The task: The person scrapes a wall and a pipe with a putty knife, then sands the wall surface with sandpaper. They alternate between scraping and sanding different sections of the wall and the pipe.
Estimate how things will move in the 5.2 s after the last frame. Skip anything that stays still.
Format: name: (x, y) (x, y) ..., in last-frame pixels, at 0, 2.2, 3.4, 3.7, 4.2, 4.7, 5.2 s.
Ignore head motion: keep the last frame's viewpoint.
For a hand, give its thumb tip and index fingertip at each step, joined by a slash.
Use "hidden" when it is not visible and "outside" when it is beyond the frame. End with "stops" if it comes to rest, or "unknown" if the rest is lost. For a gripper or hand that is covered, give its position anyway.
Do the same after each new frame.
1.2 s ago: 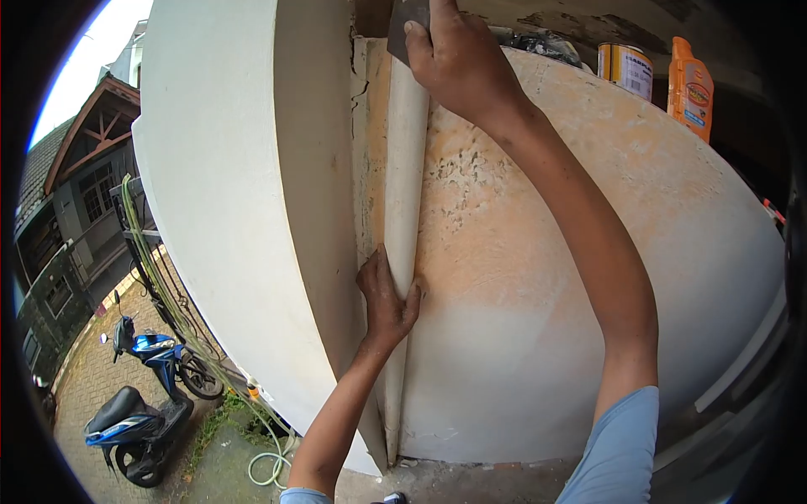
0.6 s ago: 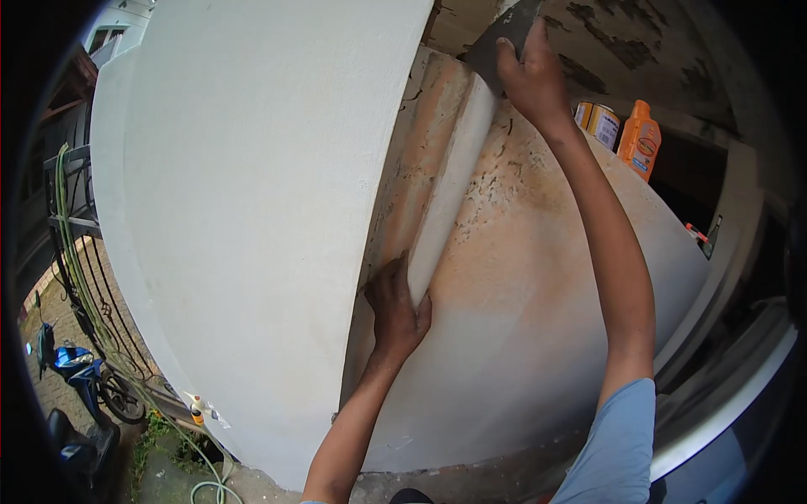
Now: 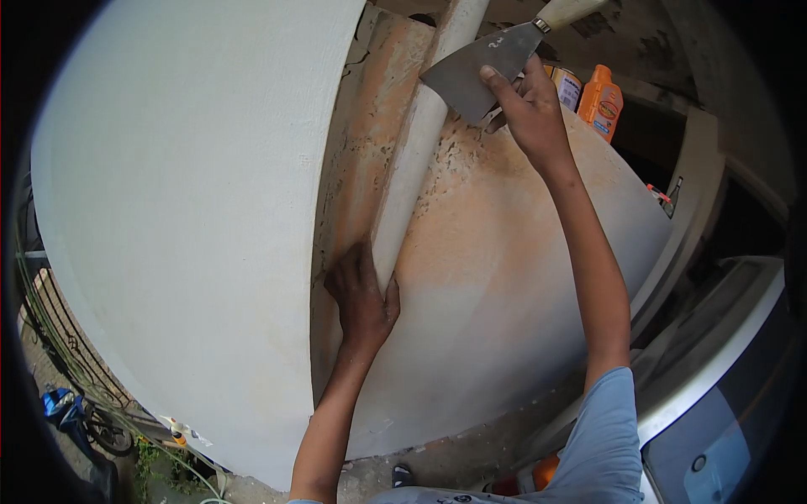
putty knife with cream handle: (511, 45) (593, 211) (566, 46) outside outside (464, 2) (482, 6)
left hand: (388, 284)/(362, 240) (360, 449)/(346, 429) (392, 270)/(369, 230) (394, 274)/(378, 234) stops
right hand: (487, 69)/(487, 60) (575, 213)/(569, 218) (522, 65)/(515, 66) (455, 5)/outside (444, 12)/outside (436, 50)/(442, 23) (451, 53)/(461, 34)

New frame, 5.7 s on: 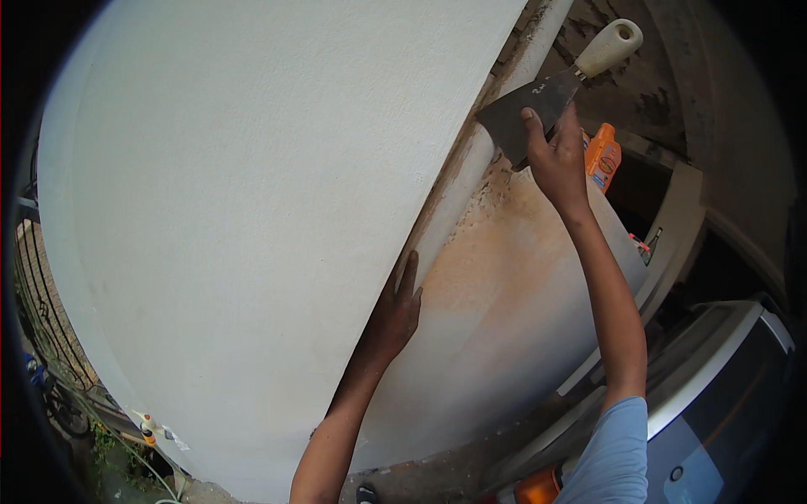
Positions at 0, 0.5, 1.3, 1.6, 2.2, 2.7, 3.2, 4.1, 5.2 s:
putty knife with cream handle: (559, 88) (549, 119) (516, 155) (481, 194) (522, 186) (518, 203) (483, 200) (462, 213) (481, 225)
left hand: (415, 297)/(410, 255) (415, 297)/(407, 255) (417, 297)/(402, 254) (417, 295)/(397, 253) (414, 297)/(386, 253) (413, 295)/(385, 253) (408, 295)/(377, 259) (410, 298)/(380, 268) (384, 334)/(356, 314)
right hand: (513, 124)/(521, 102) (501, 156)/(512, 125) (483, 193)/(491, 167) (471, 214)/(476, 189) (484, 203)/(485, 191) (493, 208)/(494, 194) (478, 210)/(474, 195) (460, 229)/(456, 215) (440, 267)/(438, 258)

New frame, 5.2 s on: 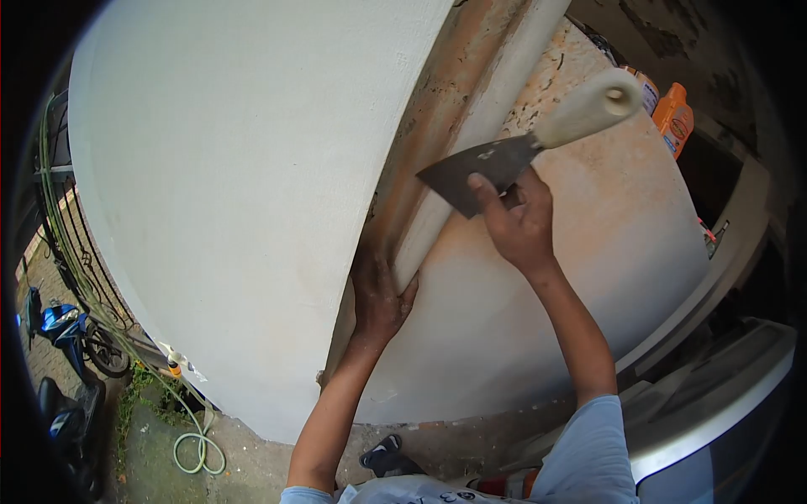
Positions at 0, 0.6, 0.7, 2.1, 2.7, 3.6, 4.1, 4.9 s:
putty knife with cream handle: (521, 147) (543, 304) (528, 317) (503, 339) (499, 342) (497, 341) (440, 354) (401, 378)
left hand: (413, 278)/(375, 249) (388, 316)/(395, 279) (393, 310)/(401, 268) (542, 57)/(487, 26) (520, 45)/(459, 2) (498, 44)/outside (494, 66)/(540, 31) (509, 71)/(504, 43)
right hand: (467, 195)/(466, 185) (514, 302)/(516, 294) (503, 316)/(503, 310) (486, 344)/(484, 339) (482, 347)/(480, 342) (479, 348)/(477, 342) (417, 351)/(421, 339) (378, 358)/(390, 337)

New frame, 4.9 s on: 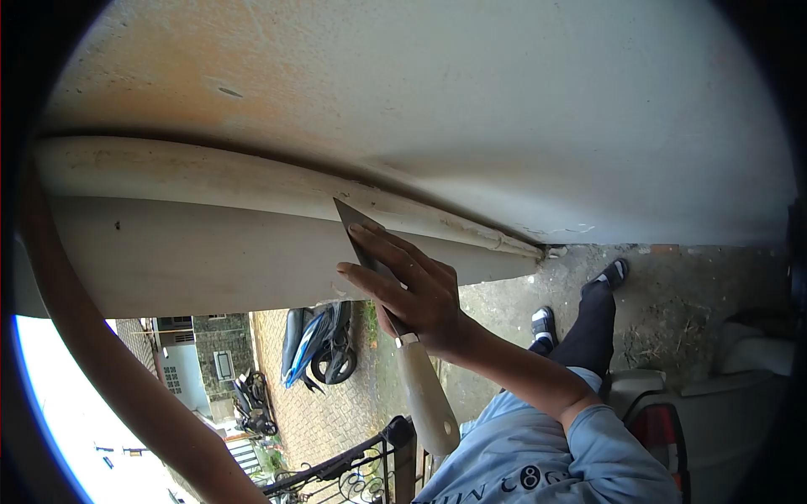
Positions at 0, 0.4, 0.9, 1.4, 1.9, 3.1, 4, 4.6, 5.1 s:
putty knife with cream handle: (398, 325) (345, 329) (338, 327) (355, 335) (376, 325) (386, 322) (393, 326) (386, 323) (386, 302)
right hand: (361, 289)/(342, 265) (330, 291)/(320, 268) (334, 282)/(328, 265) (342, 292)/(334, 274) (357, 286)/(348, 269) (364, 286)/(357, 271) (371, 288)/(361, 276) (370, 286)/(359, 270) (384, 273)/(375, 254)

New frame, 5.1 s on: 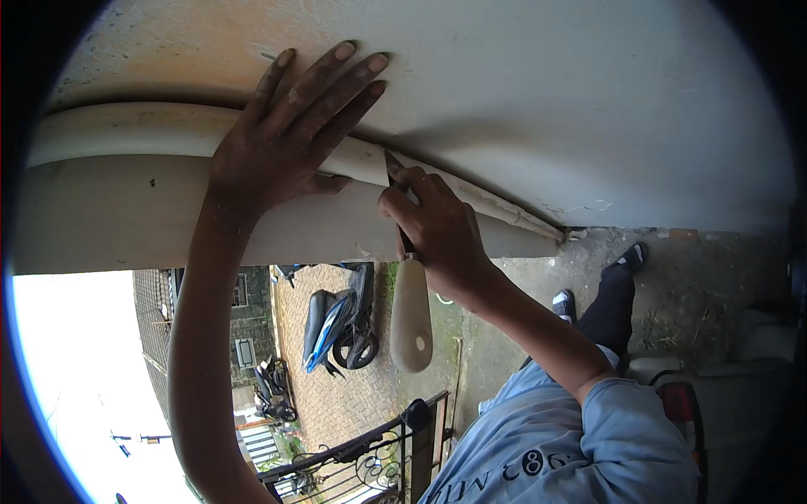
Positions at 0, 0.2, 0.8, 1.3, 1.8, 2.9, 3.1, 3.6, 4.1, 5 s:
putty knife with cream handle: (407, 252) (431, 277) (418, 270) (420, 277) (421, 274) (418, 276) (422, 281) (420, 272) (423, 287) (464, 212)
right hand: (405, 226)/(396, 205) (414, 239)/(405, 219) (411, 244)/(402, 225) (407, 244)/(397, 224) (411, 243)/(403, 222) (413, 243)/(406, 224) (420, 243)/(410, 228) (416, 249)/(410, 233) (411, 256)/(405, 236) (420, 208)/(422, 177)

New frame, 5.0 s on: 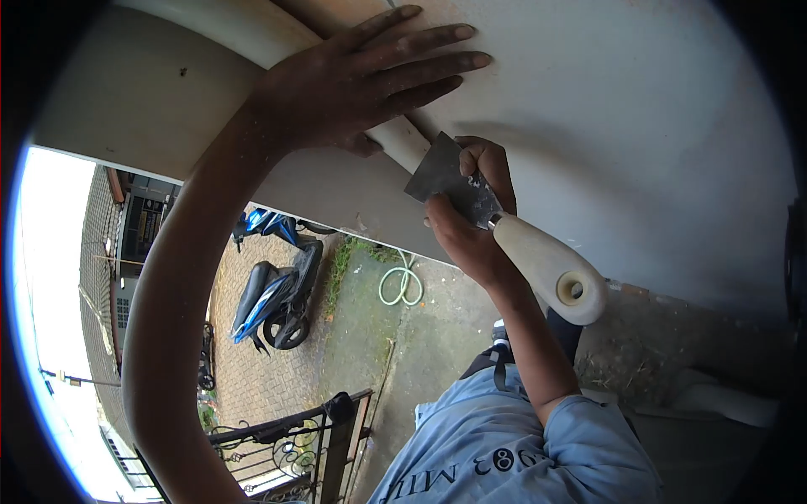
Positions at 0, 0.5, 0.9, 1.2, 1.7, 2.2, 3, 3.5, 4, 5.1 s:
putty knife with cream handle: (488, 214) (496, 179) (481, 170) (471, 171) (516, 190) (494, 207) (521, 243) (473, 176) (504, 216) (490, 349)
left hand: (363, 153)/(459, 83) (368, 154)/(462, 88) (397, 138)/(468, 78) (366, 167)/(443, 93) (347, 159)/(351, 97) (334, 167)/(362, 102) (354, 163)/(375, 109) (351, 159)/(365, 106) (323, 159)/(348, 108) (442, 329)/(448, 313)
right hand: (445, 198)/(460, 170) (427, 180)/(450, 157) (429, 179)/(444, 153) (443, 183)/(445, 157) (451, 194)/(458, 171) (467, 200)/(471, 183) (501, 242)/(503, 226) (446, 166)/(462, 149) (482, 234)/(498, 238) (443, 345)/(461, 322)

